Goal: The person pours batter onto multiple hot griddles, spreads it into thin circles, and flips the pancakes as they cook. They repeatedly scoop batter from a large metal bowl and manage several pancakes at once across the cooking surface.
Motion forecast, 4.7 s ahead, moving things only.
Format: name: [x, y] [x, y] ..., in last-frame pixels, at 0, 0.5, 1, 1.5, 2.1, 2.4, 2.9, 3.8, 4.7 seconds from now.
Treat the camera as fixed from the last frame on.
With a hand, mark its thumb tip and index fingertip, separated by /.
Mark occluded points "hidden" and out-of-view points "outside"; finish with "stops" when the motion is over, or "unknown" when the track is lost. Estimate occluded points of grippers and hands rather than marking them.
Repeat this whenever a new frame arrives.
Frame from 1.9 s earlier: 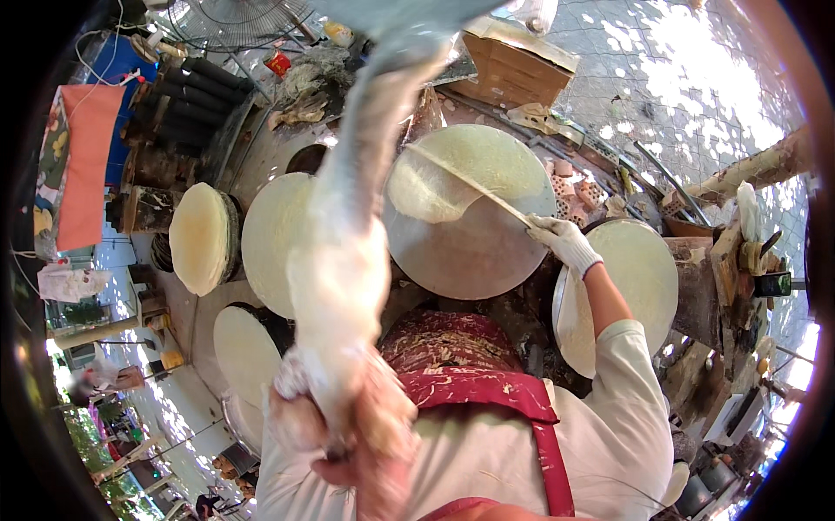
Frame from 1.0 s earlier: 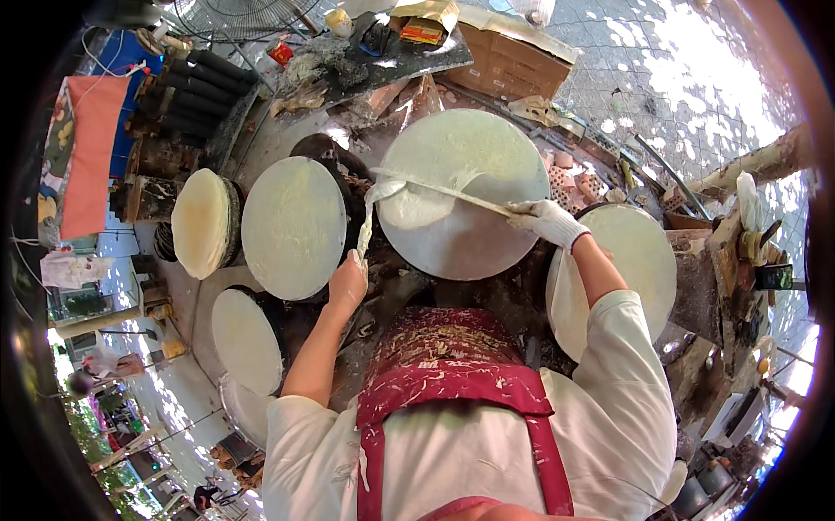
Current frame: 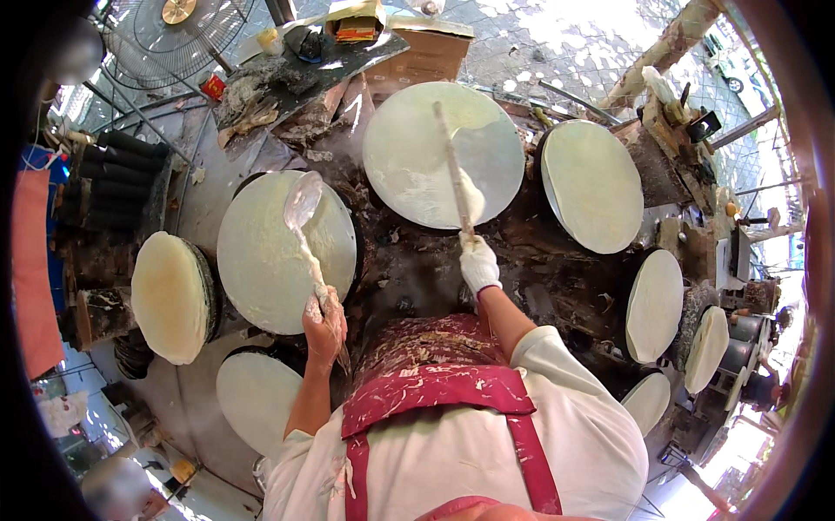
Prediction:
batter-coated metal ladle: [311, 260] [348, 264] [383, 268] [393, 259] [424, 229] [420, 166] [435, 169] [503, 221] [670, 267]
long wooden spreading stick: [457, 182] [480, 166] [485, 167] [488, 111] [518, 167] [506, 168] [473, 190] [532, 285] [695, 346]
left hand: [334, 293]/[338, 291] [368, 291]/[376, 293] [404, 293]/[407, 294] [413, 283]/[418, 286] [439, 249]/[444, 255] [433, 178]/[433, 188] [443, 181]/[443, 187] [482, 220]/[498, 234] [665, 265]/[664, 277]
right hand: [462, 235]/[462, 241] [498, 215]/[499, 221] [513, 211]/[512, 209] [497, 135]/[504, 121] [533, 213]/[524, 209] [532, 214]/[523, 211] [489, 245]/[484, 239] [540, 326]/[539, 316] [681, 346]/[684, 349]

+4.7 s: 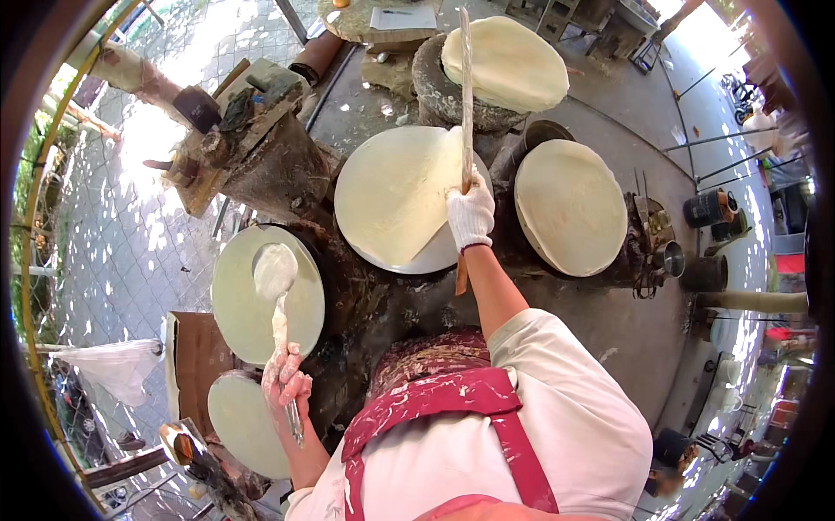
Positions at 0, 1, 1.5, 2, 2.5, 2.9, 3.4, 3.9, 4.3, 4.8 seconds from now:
batter-coated metal ladle: [280, 328] [416, 254] [450, 273] [415, 323] [395, 372] [423, 399] [474, 426] [508, 498] [499, 490] [512, 476]
long wooden spreading stick: [467, 150] [620, 217] [556, 148] [556, 166] [559, 71] [513, 39] [477, 93] [396, 286] [474, 434] [502, 443]
thin round pancake: [404, 195] [543, 219] [545, 219] [554, 220] [563, 150] [492, 71] [483, 71] [480, 79] stops
left hand: [271, 356]/[288, 349] [400, 282]/[424, 274] [445, 308]/[464, 297] [412, 357]/[429, 346] [396, 390]/[407, 380] [431, 416]/[437, 404] [484, 444]/[492, 433] [519, 498]/[522, 491] [514, 488]/[515, 489] [519, 474]/[522, 469]
right hand: [456, 187]/[468, 172] [603, 237]/[608, 229] [579, 156]/[575, 142] [592, 173]/[585, 159] [605, 89]/[595, 64] [548, 42]/[539, 30] [512, 91]/[504, 83] [460, 295]/[448, 279] [504, 411]/[487, 410] [518, 427]/[507, 428]

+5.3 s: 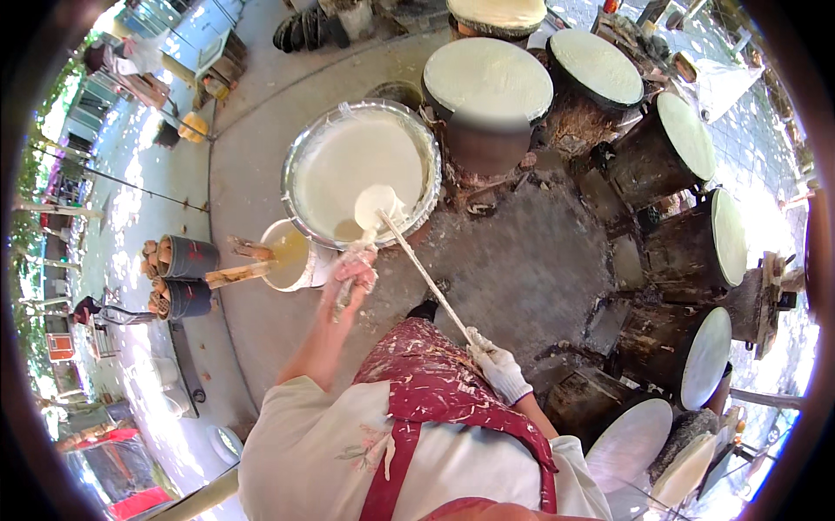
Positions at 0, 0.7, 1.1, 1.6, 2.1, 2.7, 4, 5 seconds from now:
batter-coated metal ladle: [365, 242] [391, 97] [647, 253] [747, 386] [720, 383] [745, 326] [732, 300] [721, 299]
long wooden spreading stick: [434, 289] [564, 278] [635, 370] [677, 435] [682, 418] [686, 419] [698, 407] [702, 384]
left hand: [349, 243]/[360, 245] [392, 114]/[398, 133] [639, 249]/[633, 268] [747, 388]/[738, 393] [714, 383]/[715, 379] [739, 321]/[736, 321] [726, 304]/[722, 304] [715, 301]/[712, 294]
right hand: [473, 351]/[470, 343] [551, 331]/[557, 324] [595, 403]/[603, 399] [659, 442]/[658, 443] [677, 410]/[671, 413] [679, 416]/[674, 421] [690, 418]/[686, 416] [690, 417]/[687, 412]

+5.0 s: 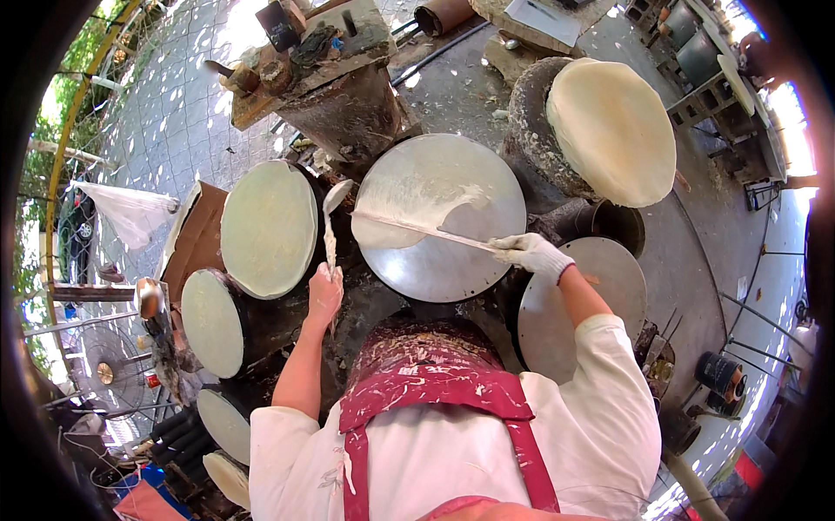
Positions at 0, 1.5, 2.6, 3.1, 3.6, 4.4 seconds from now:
batter-coated metal ladle: [330, 245] [286, 298] [342, 317] [360, 304] [438, 199] [401, 238]
long wooden spreading stick: [450, 237] [405, 286] [500, 223] [496, 295] [485, 286] [472, 287]
left hand: [336, 267]/[331, 275] [294, 320]/[296, 326] [352, 343]/[353, 347] [367, 328]/[368, 334] [441, 208]/[437, 216] [387, 233]/[394, 248]
right hand: [499, 257]/[493, 247] [409, 314]/[420, 318] [512, 252]/[531, 243] [491, 318]/[492, 307] [487, 329]/[488, 319] [457, 319]/[458, 310]

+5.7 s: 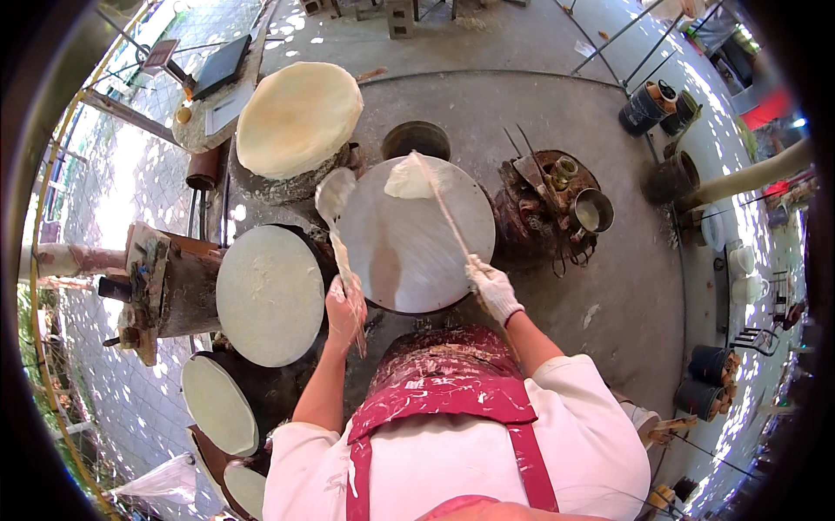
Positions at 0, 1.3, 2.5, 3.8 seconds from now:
batter-coated metal ladle: [341, 255] [357, 338] [363, 326] [380, 423]
long wooden spreading stick: [454, 231] [429, 233] [425, 240] [457, 279]
left hand: [355, 280]/[358, 285] [378, 344]/[383, 348] [381, 347]/[375, 355] [403, 426]/[408, 428]
right hand: [470, 270]/[466, 263] [472, 245]/[464, 239] [470, 228]/[459, 223] [474, 300]/[482, 296]

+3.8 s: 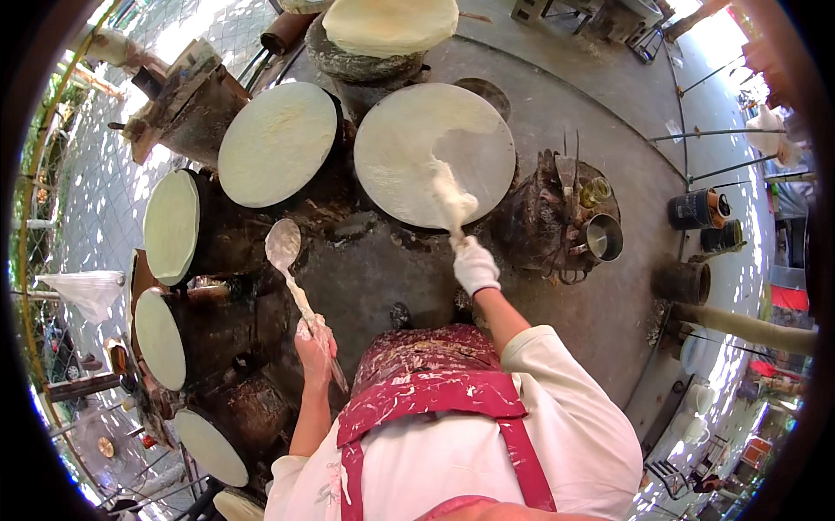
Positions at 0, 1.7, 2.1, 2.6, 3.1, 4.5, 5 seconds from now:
batter-coated metal ladle: [300, 300] [385, 266] [398, 177] [420, 192] [429, 202] [192, 449] [219, 489]
long wooden spreading stick: [451, 215] [522, 190] [492, 191] [468, 198] [452, 210] [151, 305] [135, 384]
left hand: [319, 316]/[323, 322] [404, 279]/[408, 288] [412, 196]/[409, 208] [435, 203]/[435, 206] [446, 203]/[441, 204] [202, 461]/[200, 451] [229, 497]/[222, 486]
right hand: [456, 242]/[465, 245] [535, 215]/[529, 207] [518, 228]/[511, 220] [487, 245]/[483, 236] [482, 247]/[476, 241] [171, 294]/[168, 278] [123, 254]/[122, 247]

